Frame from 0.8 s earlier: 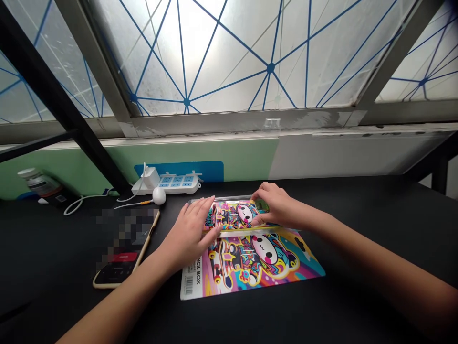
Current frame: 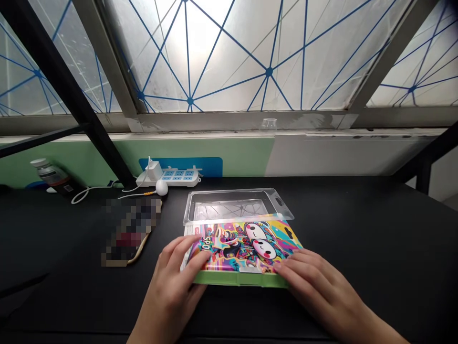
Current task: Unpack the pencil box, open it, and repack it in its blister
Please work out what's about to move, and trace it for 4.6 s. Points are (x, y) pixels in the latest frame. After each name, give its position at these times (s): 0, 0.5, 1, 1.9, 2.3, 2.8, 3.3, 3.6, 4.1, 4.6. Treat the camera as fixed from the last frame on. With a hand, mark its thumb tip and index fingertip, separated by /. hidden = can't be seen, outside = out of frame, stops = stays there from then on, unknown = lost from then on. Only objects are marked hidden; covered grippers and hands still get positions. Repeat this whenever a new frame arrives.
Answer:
colorful cartoon pencil box with green interior: (245, 260) (252, 260) (251, 259) (246, 252) (244, 253) (244, 255) (246, 253) (246, 252) (241, 246) (240, 243)
left hand: (198, 269)/(213, 252) (209, 279)/(200, 233) (209, 281)/(192, 227) (206, 261)/(202, 249) (203, 261)/(196, 234) (208, 273)/(195, 228) (207, 272)/(193, 227) (208, 272)/(192, 225) (180, 272)/(192, 233) (195, 262)/(201, 248)
right hand: (299, 283)/(275, 270) (290, 277)/(281, 242) (292, 220)/(288, 211) (281, 238)/(276, 226) (279, 235)/(277, 229) (240, 246)/(235, 237) (234, 242)/(237, 238) (234, 239)/(237, 236) (250, 272)/(249, 281) (289, 292)/(271, 239)

